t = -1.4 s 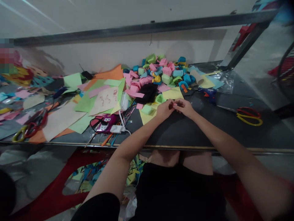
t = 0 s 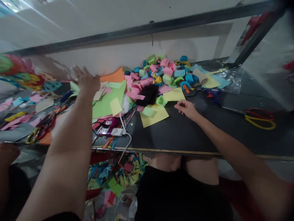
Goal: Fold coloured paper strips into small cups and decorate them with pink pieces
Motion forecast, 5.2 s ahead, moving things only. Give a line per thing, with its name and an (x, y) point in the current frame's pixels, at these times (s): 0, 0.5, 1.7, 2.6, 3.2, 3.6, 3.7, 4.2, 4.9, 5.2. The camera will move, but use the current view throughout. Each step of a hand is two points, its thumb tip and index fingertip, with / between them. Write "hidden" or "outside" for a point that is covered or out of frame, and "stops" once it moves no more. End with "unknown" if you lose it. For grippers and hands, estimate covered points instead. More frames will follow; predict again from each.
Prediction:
small pleated pink paper strip: (177, 106) (176, 107) (174, 106) (175, 107) (173, 100) (173, 100) (173, 100) (173, 100) (161, 93) (152, 89)
blue hot glue gun: (214, 95) (214, 95) (214, 95) (220, 84) (203, 87) (195, 92) (195, 92) (194, 91) (215, 88) (216, 96)
left hand: (107, 73)/(97, 71) (177, 110)/(179, 104) (159, 99)/(155, 95) (176, 112)/(176, 102) (172, 101)/(173, 98) (172, 101)/(172, 99) (172, 101)/(172, 99) (171, 101)/(172, 99) (162, 94)/(162, 90) (152, 92)/(152, 87)
right hand: (174, 107)/(177, 108) (176, 105)/(177, 106) (215, 88)/(225, 85) (218, 92)/(214, 90) (197, 92)/(202, 93) (193, 97)/(195, 96) (193, 97)/(195, 95) (193, 97)/(195, 95) (208, 94)/(222, 86) (182, 104)/(181, 98)

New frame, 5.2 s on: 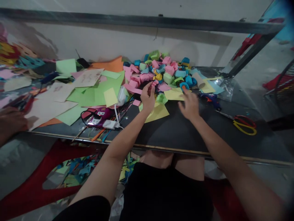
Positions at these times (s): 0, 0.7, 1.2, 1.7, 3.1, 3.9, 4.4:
small pleated pink paper strip: (153, 83) (165, 93) (167, 94) (167, 95) hidden hidden hidden
green paper cup: (161, 98) (170, 104) (178, 104) (173, 107) (172, 108) stops
left hand: (153, 87)/(153, 82) (164, 95)/(165, 91) (165, 95)/(166, 92) (164, 95)/(166, 93) (171, 105)/(170, 108) (168, 106)/(171, 108) (167, 106)/(169, 106)
right hand: (181, 103)/(180, 97) (175, 110)/(171, 112) (185, 104)/(183, 106) (174, 112)/(178, 98) (172, 114)/(175, 93) stops

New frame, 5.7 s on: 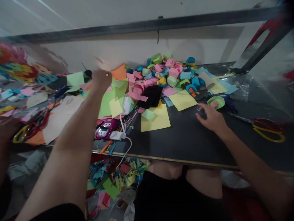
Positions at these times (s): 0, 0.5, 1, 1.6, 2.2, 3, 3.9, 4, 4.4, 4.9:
beige paper sheet with red drawings: (104, 65) (182, 116) (187, 116) (190, 115) (194, 140) stops
purple pen: hidden hidden hidden (240, 102) (198, 106) (194, 106) stops
left hand: (111, 69)/(113, 75) (193, 127)/(190, 127) (162, 94)/(161, 95) (178, 108)/(177, 113) (195, 136)/(193, 134) (192, 126)/(187, 125) (187, 127)/(183, 124) stops
right hand: (197, 114)/(197, 105) (189, 111)/(190, 106) (189, 112)/(188, 111) (220, 92)/(225, 102) (185, 110)/(194, 112) (184, 109)/(191, 111) (185, 110)/(190, 112) stops

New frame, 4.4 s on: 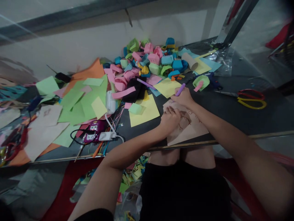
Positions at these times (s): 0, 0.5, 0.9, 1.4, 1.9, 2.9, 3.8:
left hand: (177, 112)/(173, 111) (178, 112)/(173, 111) (178, 111)/(173, 112) (175, 110)/(171, 110) (171, 108)/(166, 110) (168, 110)/(167, 111) (169, 110)/(168, 111)

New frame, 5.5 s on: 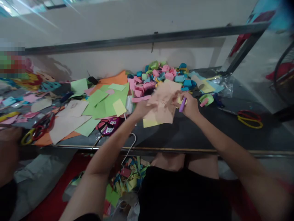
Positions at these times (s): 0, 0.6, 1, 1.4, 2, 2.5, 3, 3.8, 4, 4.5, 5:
small pleated pink paper strip: (204, 103) (204, 103) (204, 103) (204, 103) (204, 103) (204, 103) (204, 103) (204, 103) (204, 103) (193, 108) (182, 112)
beige paper sheet with red drawings: (163, 102) (87, 110) stops
green paper cup: (206, 99) (206, 99) (206, 99) (206, 99) (206, 99) (206, 99) (206, 99) (206, 99) (206, 99) (205, 99) (184, 108)
purple pen: (183, 104) (188, 116) (191, 105) (194, 107) (190, 107) (190, 107) (192, 107) (182, 98) (165, 99) (163, 97) (163, 97)
right hand: (174, 102)/(183, 103) (180, 115)/(186, 115) (186, 102)/(184, 107) (189, 103)/(195, 106) (188, 102)/(193, 106) (188, 102)/(191, 107) (189, 101)/(190, 110) (184, 103)/(185, 111) (186, 103)/(189, 107) (200, 100)/(209, 91) (184, 103)/(186, 99)

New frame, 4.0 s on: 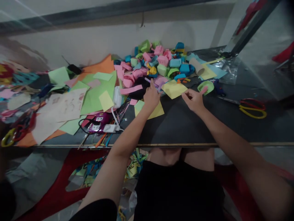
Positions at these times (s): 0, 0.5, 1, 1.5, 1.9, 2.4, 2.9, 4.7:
small pleated pink paper strip: (204, 90) (190, 98) (177, 104) (174, 106) (173, 106) (174, 106) (175, 105) (181, 104)
green paper cup: (206, 87) (204, 88) (179, 99) (178, 101) (176, 102) (177, 101) (179, 100) (181, 100)
left hand: (163, 90)/(157, 83) (168, 96)/(171, 93) (175, 96)/(175, 92) (174, 99)/(174, 98) (174, 100)/(175, 98) (174, 99)/(175, 97) (173, 98)/(175, 90) (149, 70)/(150, 65)
right hand: (182, 94)/(185, 98) (198, 89)/(209, 78) (180, 94)/(182, 89) (176, 100)/(176, 100) (175, 100)/(176, 102) (176, 100)/(177, 101) (177, 97)/(179, 98) (181, 97)/(181, 96)

